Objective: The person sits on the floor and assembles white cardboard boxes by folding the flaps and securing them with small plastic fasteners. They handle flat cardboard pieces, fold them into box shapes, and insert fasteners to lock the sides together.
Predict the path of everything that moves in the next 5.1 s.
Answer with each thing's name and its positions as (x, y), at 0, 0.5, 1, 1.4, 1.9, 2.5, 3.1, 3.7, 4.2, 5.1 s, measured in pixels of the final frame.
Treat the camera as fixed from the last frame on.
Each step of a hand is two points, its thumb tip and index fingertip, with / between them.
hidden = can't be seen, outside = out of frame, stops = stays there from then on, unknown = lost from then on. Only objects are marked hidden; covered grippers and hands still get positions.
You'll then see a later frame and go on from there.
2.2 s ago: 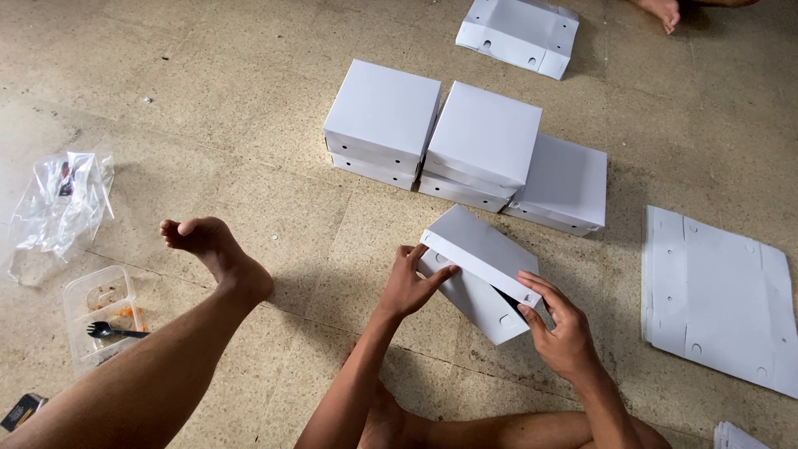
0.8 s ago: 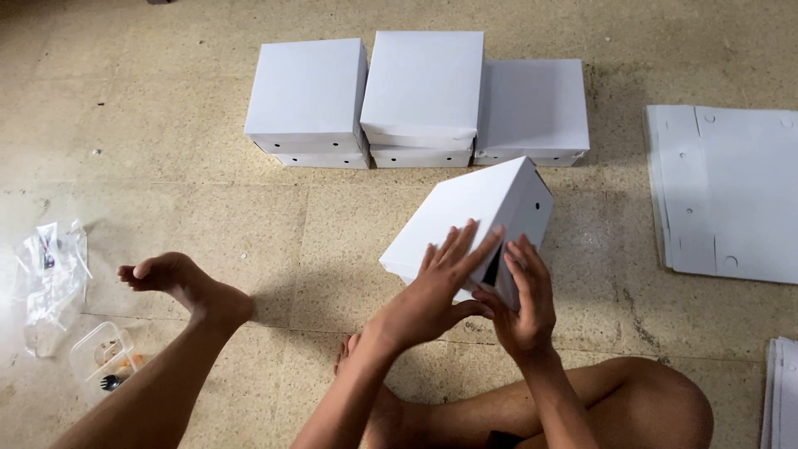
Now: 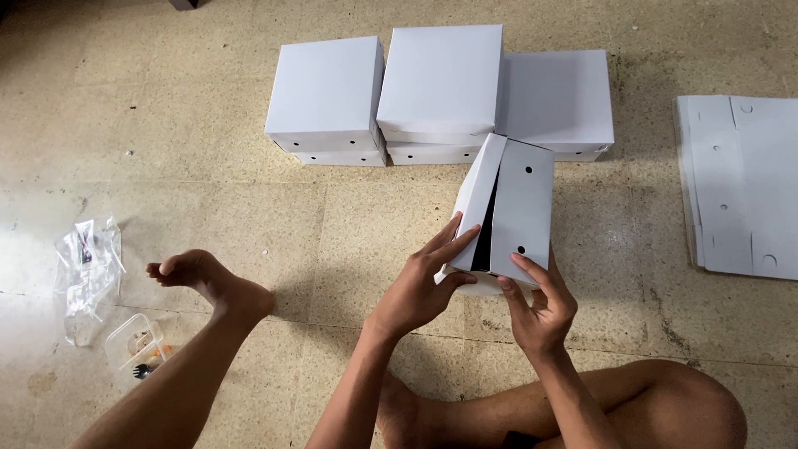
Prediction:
white cardboard box lid: (475, 203) (461, 203) (456, 202) (485, 204) (436, 237) (472, 255) (474, 305) (484, 247) (472, 223) (565, 62)
white cardboard box base with holes: (517, 212) (521, 210) (547, 201) (519, 210) (483, 242) (506, 274) (506, 311) (516, 260) (527, 242) (556, 126)
left hand: (476, 280)/(479, 226) (463, 268)/(456, 215) (448, 252)/(437, 206) (478, 269)/(473, 225) (436, 245)/(428, 211) (465, 274)/(466, 221) (482, 282)/(486, 236) (506, 296)/(483, 232) (521, 318)/(515, 264) (533, 332)/(533, 303)
right hand: (505, 283)/(518, 260) (510, 275)/(527, 265) (523, 281)/(531, 278) (507, 272)/(514, 267) (506, 314)/(498, 299) (530, 317)/(550, 270) (541, 316)/(537, 253) (519, 309)/(540, 260) (526, 321)/(530, 274) (624, 76)/(624, 99)

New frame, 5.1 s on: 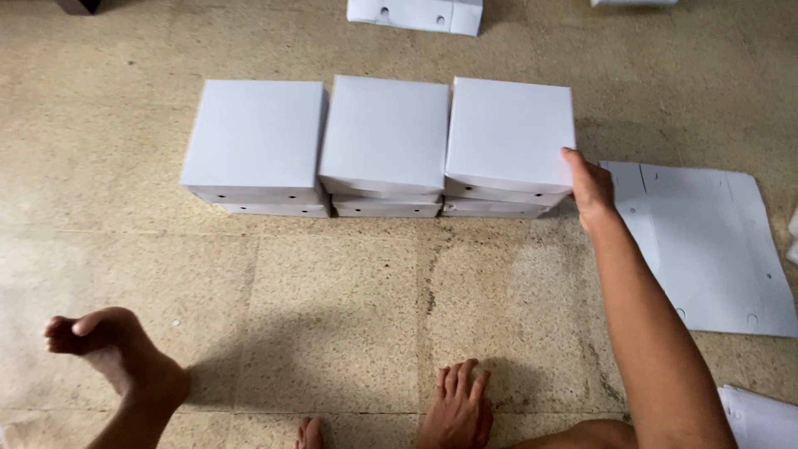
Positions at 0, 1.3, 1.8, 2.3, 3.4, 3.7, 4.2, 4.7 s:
white cardboard box lid: (511, 132) (513, 151) stops
foldable white cardboard box blank with grey inside: (698, 247) (766, 256) outside outside (460, 353) (457, 353) (440, 362) (381, 342)
left hand: (488, 406)/(487, 373) (489, 407)/(485, 374) (491, 418)/(487, 378) (432, 408)/(457, 401) (412, 434)/(424, 397) (410, 429)/(420, 408) (414, 413)/(431, 404) (457, 396)/(443, 360)
right hand: (563, 151)/(561, 169) (653, 277)/(645, 268) outside (702, 431)/(682, 417) (538, 399)/(526, 350) (522, 390)/(520, 336) (499, 376)/(503, 346) (458, 371)/(459, 344)

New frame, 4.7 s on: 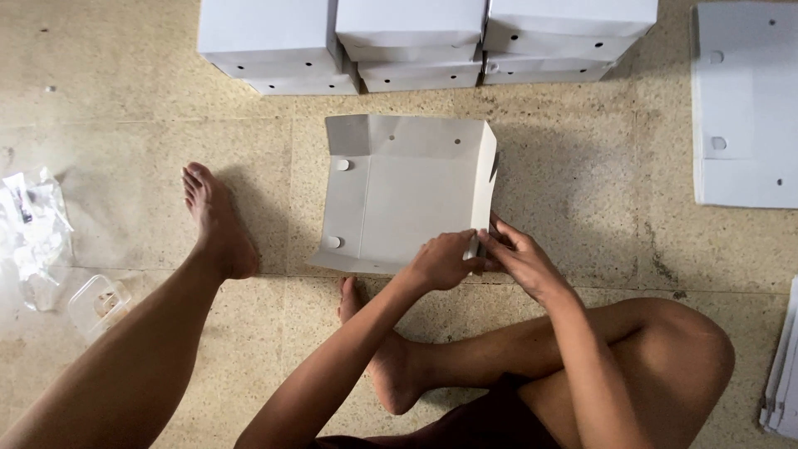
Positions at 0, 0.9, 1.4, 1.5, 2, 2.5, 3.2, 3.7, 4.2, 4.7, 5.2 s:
foldable white cardboard box blank with grey inside: (409, 197) (408, 192) (407, 194) (407, 193) (393, 197) (416, 214) (419, 219) (417, 226) (420, 227) (417, 229) (426, 225)
left hand: (491, 264)/(480, 235) (469, 261)/(472, 244) (468, 257)/(469, 246) (469, 256)/(470, 246) (471, 257)/(463, 246) (517, 120)/(476, 147) (491, 204)/(499, 182) (488, 189)/(497, 184) (493, 191)/(497, 188) (493, 190)/(497, 189) (510, 196)/(502, 187)
right hand: (493, 239)/(498, 218) (483, 248)/(483, 242) (473, 253)/(482, 241) (472, 252)/(483, 240) (473, 252)/(464, 246) (496, 211)/(506, 195) (511, 193)/(510, 196) (508, 196)/(507, 208) (504, 195)/(504, 202) (504, 202)/(503, 200) (510, 195)/(502, 187)

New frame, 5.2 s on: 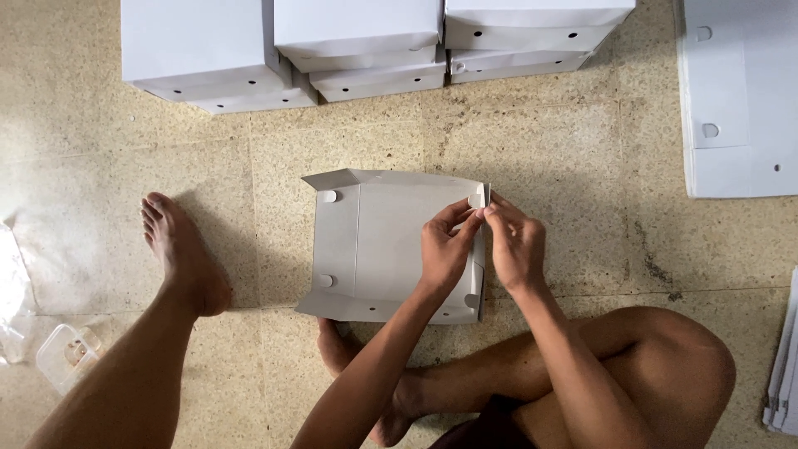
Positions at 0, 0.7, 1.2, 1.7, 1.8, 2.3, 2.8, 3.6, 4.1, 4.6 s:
foldable white cardboard box blank with grey inside: (397, 247) (390, 248) (445, 250) (453, 254) (454, 258) (461, 259) (451, 241) (375, 208) (377, 206) (382, 205)
left hand: (485, 209)/(477, 197) (482, 240)/(484, 205) (500, 268)/(498, 250) (388, 201)/(398, 180) (400, 203)/(407, 195) (389, 185)/(372, 171) (370, 160)/(370, 155) (474, 233)/(454, 215) (470, 234)/(453, 219) (460, 231)/(460, 224)
right hand: (484, 210)/(475, 201) (505, 190)/(494, 198) (507, 196)/(510, 183) (513, 189)/(502, 179) (511, 195)/(494, 189) (509, 189)/(518, 163) (550, 174)/(523, 184) (464, 220)/(460, 233) (467, 226)/(467, 233) (462, 230)/(471, 228)

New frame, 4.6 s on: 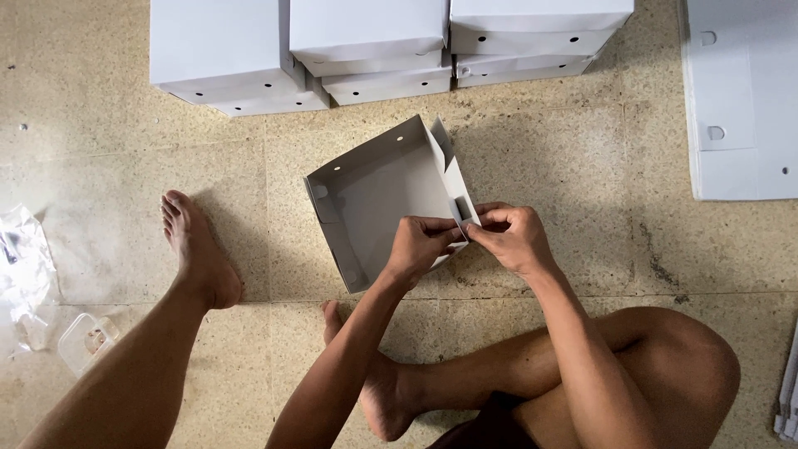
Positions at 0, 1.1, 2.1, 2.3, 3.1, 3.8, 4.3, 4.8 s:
foldable white cardboard box blank with grey inside: (388, 203) (394, 241) (415, 264) (415, 265) (415, 271) (409, 267) (414, 191) (402, 175)
left hand: (464, 229)/(463, 223) (472, 274)/(472, 273) (468, 217)/(469, 201) (466, 216)/(468, 202) (466, 216)/(468, 209) (482, 217)/(471, 200) (468, 260)/(473, 257) (407, 249)/(395, 216)
right hand: (466, 228)/(474, 227) (475, 209)/(481, 237) (475, 206)/(474, 204) (477, 206)/(477, 204) (466, 222)/(478, 221) (480, 206)/(468, 224) (497, 219)/(488, 174) (460, 243)/(460, 234)

